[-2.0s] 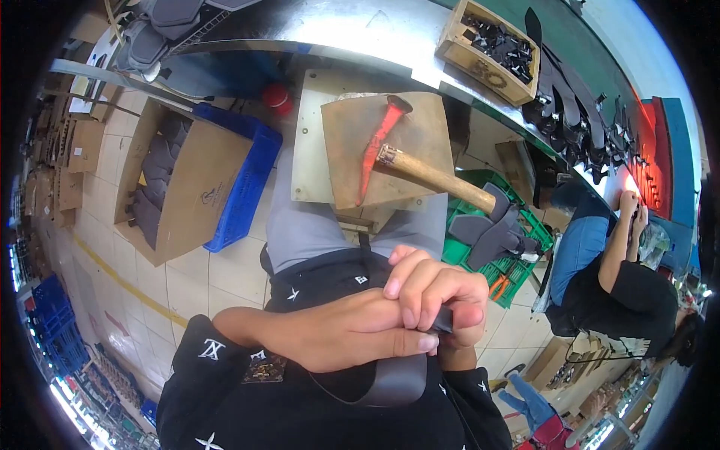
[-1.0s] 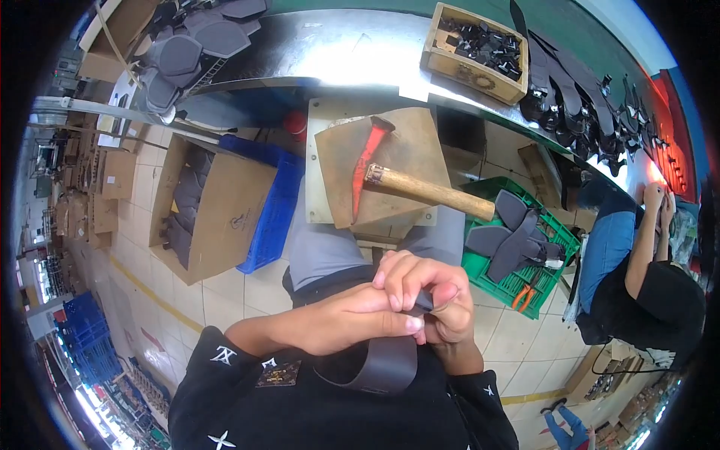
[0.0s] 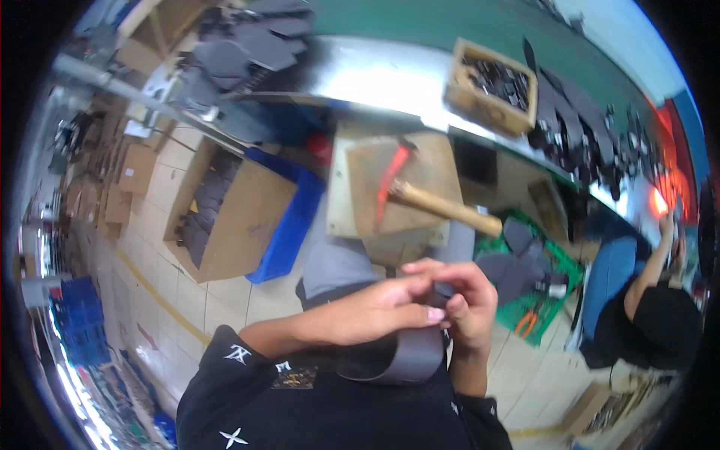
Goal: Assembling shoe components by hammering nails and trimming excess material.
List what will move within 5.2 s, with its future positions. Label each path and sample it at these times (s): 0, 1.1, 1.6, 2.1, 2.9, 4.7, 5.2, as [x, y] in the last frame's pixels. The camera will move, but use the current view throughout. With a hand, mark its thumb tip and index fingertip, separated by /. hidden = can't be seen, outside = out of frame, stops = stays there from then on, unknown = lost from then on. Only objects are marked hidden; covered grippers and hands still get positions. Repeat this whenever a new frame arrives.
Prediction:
red-headed hammer with wooden handle: [422, 199] [422, 199] [422, 199] [422, 199] [505, 290] [577, 224] [483, 146]
dark gray heeled shoe sole: [414, 354] [211, 98] hidden hidden hidden hidden hidden
dark gray heeled shoe sole: hidden hidden [589, 87] [369, 222] [403, 195] [403, 195] [397, 215]
small black heel tip: hidden hidden hidden hidden hidden [441, 222] [444, 164]
left hand: [445, 314]/[457, 306] [200, 77]/[198, 87] [367, 98]/[353, 46] [376, 143]/[354, 84] [508, 89]/[508, 80] [428, 247]/[413, 238] [423, 164]/[422, 142]
right hand: [456, 306]/[430, 271] [585, 165]/[581, 178] [611, 71]/[603, 82] [443, 233]/[470, 186] [477, 290]/[476, 285] [438, 252]/[459, 208] [452, 173]/[451, 163]

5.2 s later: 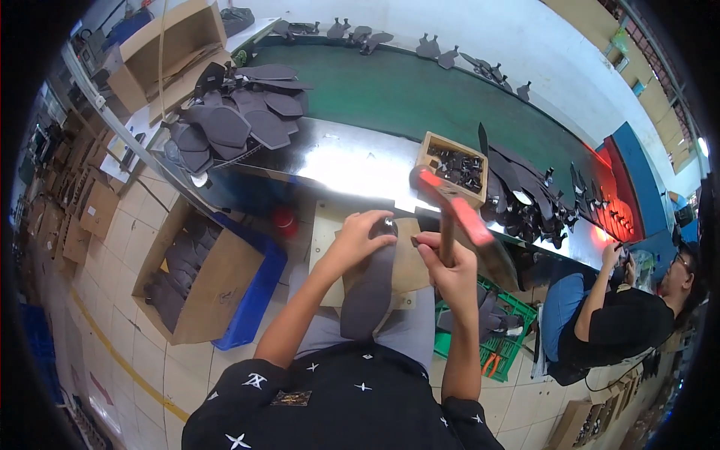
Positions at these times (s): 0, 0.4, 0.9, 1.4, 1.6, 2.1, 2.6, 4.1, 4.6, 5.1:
red-headed hammer with wooden handle: [450, 227] [410, 219] [378, 239] [419, 261] [420, 266] [410, 265] [465, 251] [406, 270] stops
dark gray heeled shoe sole: [371, 283] [387, 297] [386, 301] [385, 302] [385, 304] [383, 302] [385, 310] [307, 250] [195, 141] hidden
small black heel tip: [415, 241] [390, 236] hidden hidden hidden hidden hidden hidden hidden hidden
left hand: [392, 239]/[390, 220] [385, 253]/[382, 240] [389, 252]/[388, 235] [385, 256]/[387, 244] [383, 259]/[386, 240] [385, 263]/[365, 208] [386, 278]/[390, 267] [312, 224]/[313, 203] [182, 122]/[183, 120] [208, 117]/[197, 98]
right hand: [423, 247]/[420, 239] [396, 239]/[398, 232] [402, 253]/[397, 239] [421, 296]/[430, 265] [420, 301]/[429, 270] [420, 303]/[428, 270] [455, 285]/[460, 266] [518, 272]/[502, 262] [498, 286]/[488, 281] [530, 171]/[536, 172]

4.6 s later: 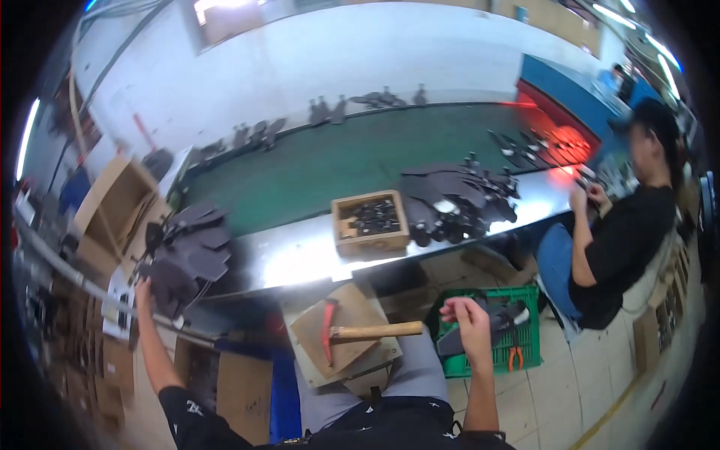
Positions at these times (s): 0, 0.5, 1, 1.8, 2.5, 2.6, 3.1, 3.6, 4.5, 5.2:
red-headed hammer with wooden handle: [360, 332] [360, 332] [360, 332] [438, 368] [454, 306] [433, 307] [354, 293] [333, 300] [350, 300] [347, 326]
dark gray heeled shoe sole: hidden [424, 182] [300, 381] [338, 373] [338, 373] [338, 373] [336, 357] [347, 364] stops
small black heel tip: hidden hidden hidden hidden [354, 282] [358, 302] [337, 308] hidden hidden hidden
left hand: [148, 275]/[148, 272] [160, 272]/[145, 260] [294, 335]/[264, 294] [351, 210]/[352, 206] [348, 277]/[345, 268] [345, 302]/[337, 288] [320, 305]/[293, 285] [339, 313]/[332, 301] [336, 315]/[333, 301] [340, 319]/[322, 291]
right hand: [458, 302]/[448, 302] [435, 180]/[444, 176] [351, 337]/[358, 284] [428, 363]/[430, 362] [418, 312]/[412, 298] [393, 314]/[388, 295] [344, 316]/[342, 306] [342, 306]/[336, 296] [359, 318]/[356, 308] [366, 343]/[358, 315]

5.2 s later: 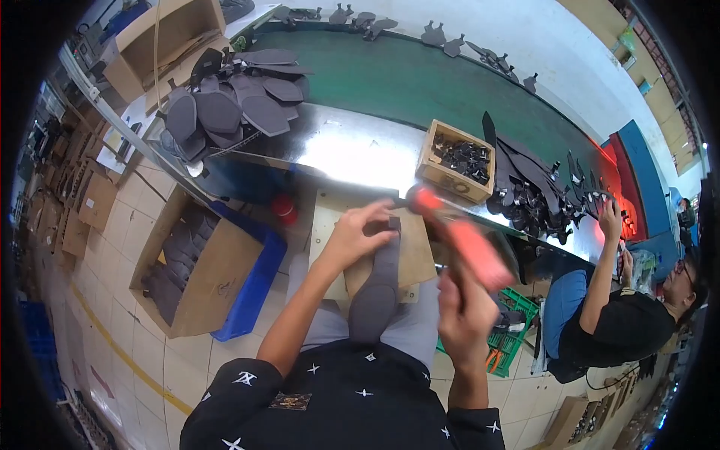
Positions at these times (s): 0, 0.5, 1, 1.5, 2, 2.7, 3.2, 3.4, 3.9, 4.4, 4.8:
red-headed hammer with wooden handle: [459, 256] [428, 249] [406, 242] [403, 258] stops
dark gray heeled shoe sole: [378, 287] [379, 285] [376, 339] [384, 335] [413, 338] [432, 365] [433, 364] [432, 361] [433, 359] [447, 378] [443, 379]
orange-handled pliers: [495, 358] [495, 358] [495, 358] [495, 358] [494, 369] [482, 339] [487, 341] [486, 340] [482, 336] [513, 348] [510, 344]
left hand: [392, 238]/[387, 200] [391, 242]/[389, 216] [389, 307]/[377, 302] [404, 294]/[397, 299] [429, 301]/[426, 303] [459, 336]/[454, 345] [459, 333]/[455, 343] [459, 330]/[453, 342] [452, 322]/[444, 332] [481, 338]/[473, 355] [477, 340]/[472, 355]
right hand: [445, 281]/[453, 248] [422, 273]/[429, 252] [412, 270]/[418, 239] [484, 355]/[493, 360] [500, 367]/[497, 361] [484, 363]/[480, 347] [487, 360]/[488, 348] [485, 360]/[486, 347] [476, 357]/[478, 341] [510, 372]/[510, 362] [514, 367]/[511, 352]

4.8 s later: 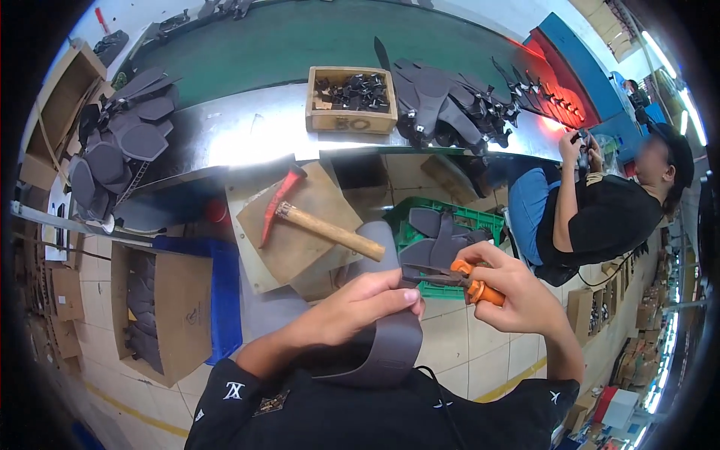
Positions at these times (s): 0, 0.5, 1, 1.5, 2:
dark gray heeled shoe sole: [394, 346] [396, 346] [396, 352] [387, 356] [399, 369]
orange-handled pliers: [464, 282] [460, 280] [459, 289] [451, 313] [464, 321]
left hand: [414, 294]/[419, 309] [415, 295]/[414, 311] [416, 300]/[418, 316] [401, 313]/[411, 319] [416, 326]/[423, 328]
right hand: [479, 306]/[470, 290] [481, 303]/[467, 285] [475, 314]/[469, 293] [452, 331]/[449, 312] [472, 343]/[471, 323]

